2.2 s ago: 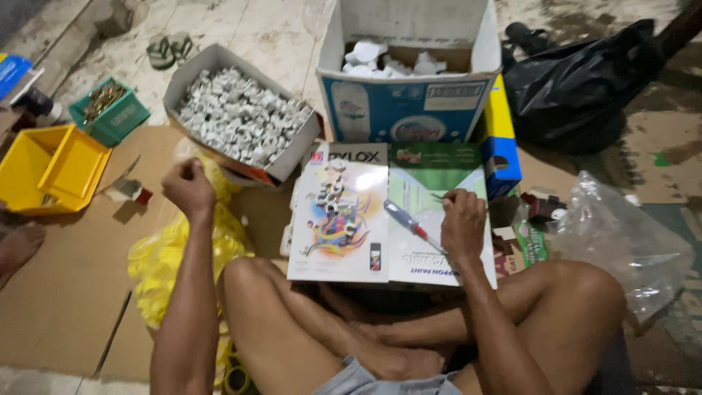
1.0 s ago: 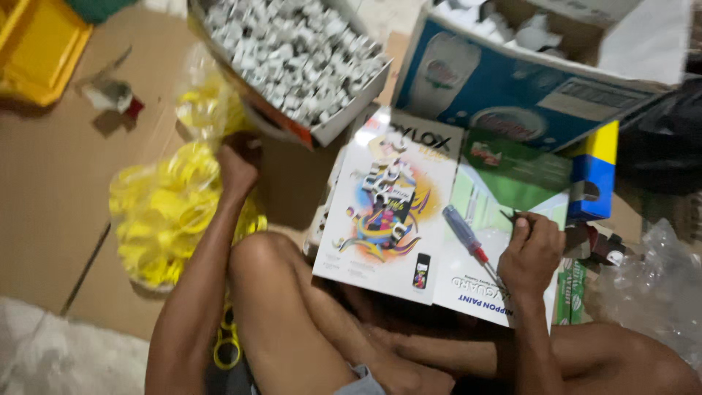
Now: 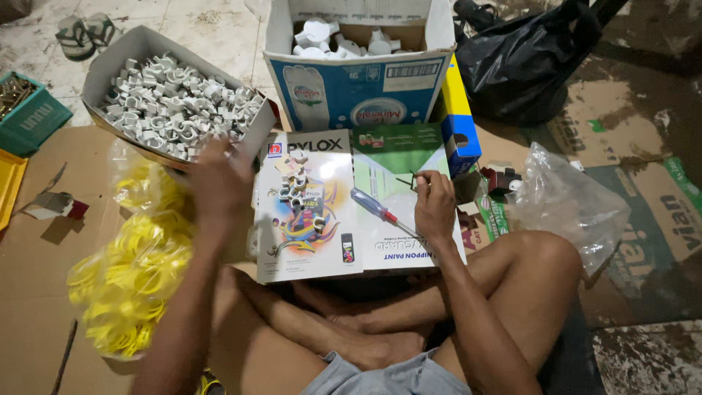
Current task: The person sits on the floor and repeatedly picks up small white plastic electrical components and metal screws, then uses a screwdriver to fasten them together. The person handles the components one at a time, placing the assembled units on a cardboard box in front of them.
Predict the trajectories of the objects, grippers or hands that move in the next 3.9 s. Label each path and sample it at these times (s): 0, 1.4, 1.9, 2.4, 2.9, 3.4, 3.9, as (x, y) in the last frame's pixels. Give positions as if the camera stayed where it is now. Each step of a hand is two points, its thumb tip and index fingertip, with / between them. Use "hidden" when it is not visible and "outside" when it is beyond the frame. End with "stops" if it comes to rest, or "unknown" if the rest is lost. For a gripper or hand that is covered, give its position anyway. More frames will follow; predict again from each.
screwdriver with blue and red handle: (384, 214) (384, 214) (384, 214) (408, 220) (408, 242) (410, 250) (411, 257)
thin dark metal nail: (404, 181) (389, 247) hidden hidden hidden hidden hidden
left hand: (244, 153)/(233, 141) (388, 254)/(389, 245) stops
right hand: (422, 179)/(419, 178) (391, 245)/(390, 241) (394, 227)/(399, 216) (420, 239)/(417, 233) (420, 270)/(415, 255) (420, 283)/(416, 266) (419, 290)/(417, 273)

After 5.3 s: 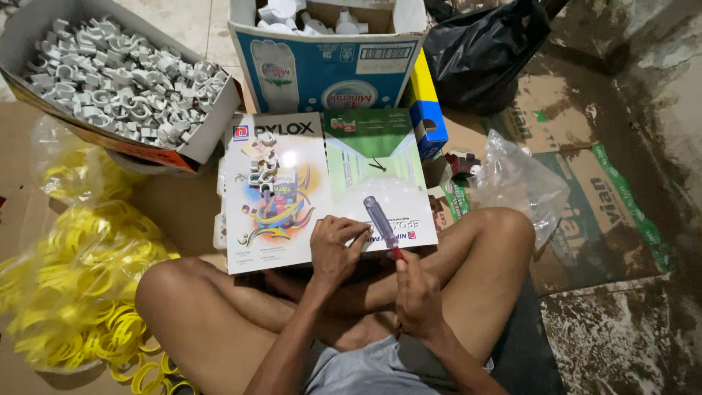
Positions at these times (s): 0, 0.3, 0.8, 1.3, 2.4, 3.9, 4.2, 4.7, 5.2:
screwdriver with blue and red handle: (388, 236) (392, 222) (365, 191) (365, 183) stops
white plastic cable clip: (366, 234) (363, 228) (322, 207) (290, 198) hidden hidden hidden hidden hidden
white plastic cable clip: hidden hidden hidden hidden (114, 73) (347, 234) (352, 234) stops
thin dark metal nail: (375, 167) (375, 167) (375, 167) (375, 167) (375, 167) (380, 174) (387, 189) (362, 228) hidden
left hand: (371, 231)/(370, 227) (365, 225)/(364, 222) (313, 200)/(319, 201) (286, 196)/(286, 191) (136, 80)/(105, 57) (358, 237)/(351, 228) (362, 238)/(352, 229) (362, 236)/(353, 230) (355, 237)/(352, 229)
right hand: (401, 267)/(395, 253) (406, 246)/(398, 246) (382, 202)/(380, 200) (375, 181)/(374, 182) (379, 179)/(378, 182) (390, 169)/(391, 166) (392, 187)/(390, 184) (363, 226)/(361, 222) (355, 230)/(357, 228)

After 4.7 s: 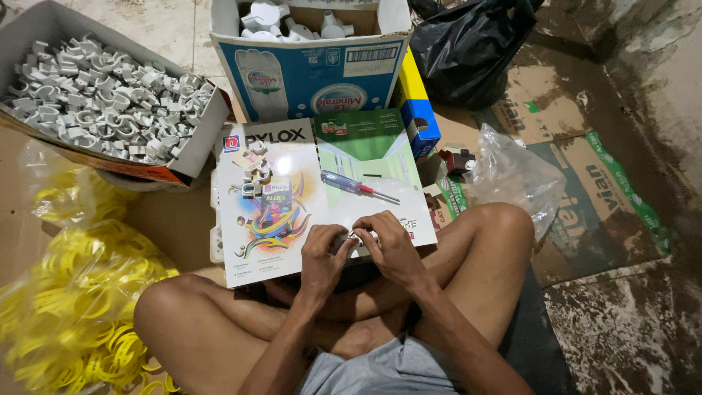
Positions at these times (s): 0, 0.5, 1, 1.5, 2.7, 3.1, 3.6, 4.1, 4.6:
screwdriver with blue and red handle: (356, 188) (356, 188) (356, 188) (363, 196) (367, 236) (364, 234) (371, 238) (365, 239) (357, 187)
right hand: (356, 229)/(354, 225) (348, 234)/(350, 232) (363, 201)/(370, 186) (378, 211)/(378, 208) (380, 256)/(378, 255) (378, 258)/(378, 257) (386, 262)/(381, 252) (377, 262)/(378, 261) (367, 197)/(372, 188)

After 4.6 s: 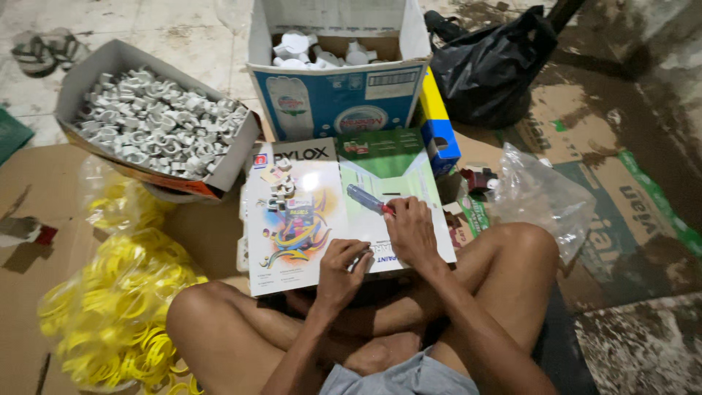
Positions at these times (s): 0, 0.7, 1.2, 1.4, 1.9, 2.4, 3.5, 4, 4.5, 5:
white plastic cable clip: (367, 250) (328, 225) hidden hidden hidden hidden hidden hidden hidden hidden
white plastic cable clip: hidden hidden hidden (142, 106) (261, 158) (300, 191) (319, 201) (318, 213) (371, 251) (374, 250)
thin dark metal nail: (392, 194) hidden hidden hidden hidden hidden (390, 195) (397, 194) (382, 243) (378, 245)
left hand: (372, 253)/(369, 244) (336, 224)/(331, 220) (173, 114)/(163, 107) (149, 115)/(137, 102) (266, 162)/(263, 155) (316, 201)/(311, 192) (319, 204)/(318, 193) (325, 207)/(321, 195) (374, 258)/(373, 247) (373, 256)/(375, 248)
right hand: (386, 214)/(391, 205) (376, 210)/(381, 200) (376, 206)/(381, 198) (374, 207)/(380, 199) (393, 193)/(397, 185) (396, 195)/(398, 185) (398, 197)/(397, 196) (407, 195)/(401, 195) (388, 245)/(391, 241) (382, 247)/(385, 247)

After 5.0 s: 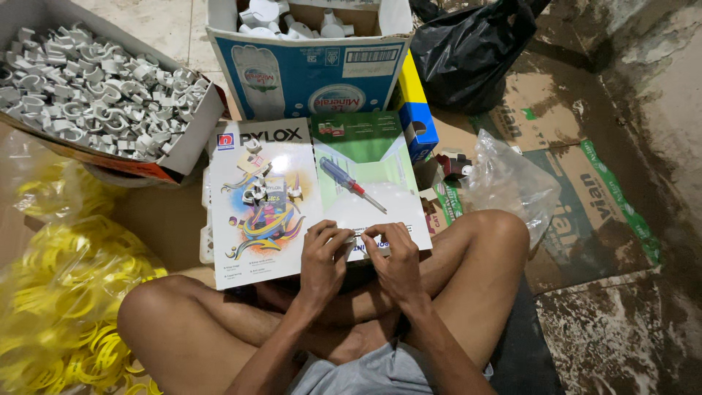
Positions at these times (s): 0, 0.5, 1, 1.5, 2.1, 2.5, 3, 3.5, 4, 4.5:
screwdriver with blue and red handle: (352, 185) (352, 185) (352, 185) (352, 185) (365, 196) (371, 229) (369, 236) (386, 239) (383, 246) (366, 245)
right hand: (363, 235)/(366, 234) (347, 236)/(351, 234) (345, 236)/(348, 238) (352, 231)/(356, 233) (385, 219)/(380, 220) (392, 259)/(384, 251) (390, 268)/(383, 258) (402, 274)/(391, 262) (398, 279)/(386, 268) (384, 271)/(374, 271)

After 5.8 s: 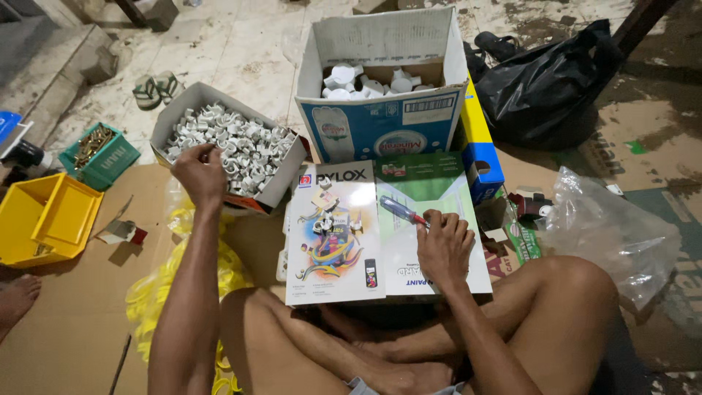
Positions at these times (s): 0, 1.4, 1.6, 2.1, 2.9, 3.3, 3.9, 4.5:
small red and white nail box: hidden hidden hidden hidden (496, 213) (482, 170) (403, 201) (486, 185)
white plastic cable clip: (216, 151) (361, 233) (368, 243) (371, 251) (376, 238) (372, 235) (373, 239) (375, 240)
left hand: (218, 151)/(216, 146) (363, 234)/(362, 230) (366, 246)/(369, 236) (375, 250)/(373, 243) (376, 243)/(377, 234) (377, 237)/(374, 226) (382, 244)/(375, 229) (373, 245)/(377, 231)
right hand: (420, 228)/(427, 219) (417, 226)/(420, 223) (415, 227)/(418, 224) (414, 229)/(420, 224) (512, 221)/(515, 221) (491, 192)/(483, 205) (422, 222)/(415, 206) (492, 195)/(496, 202)

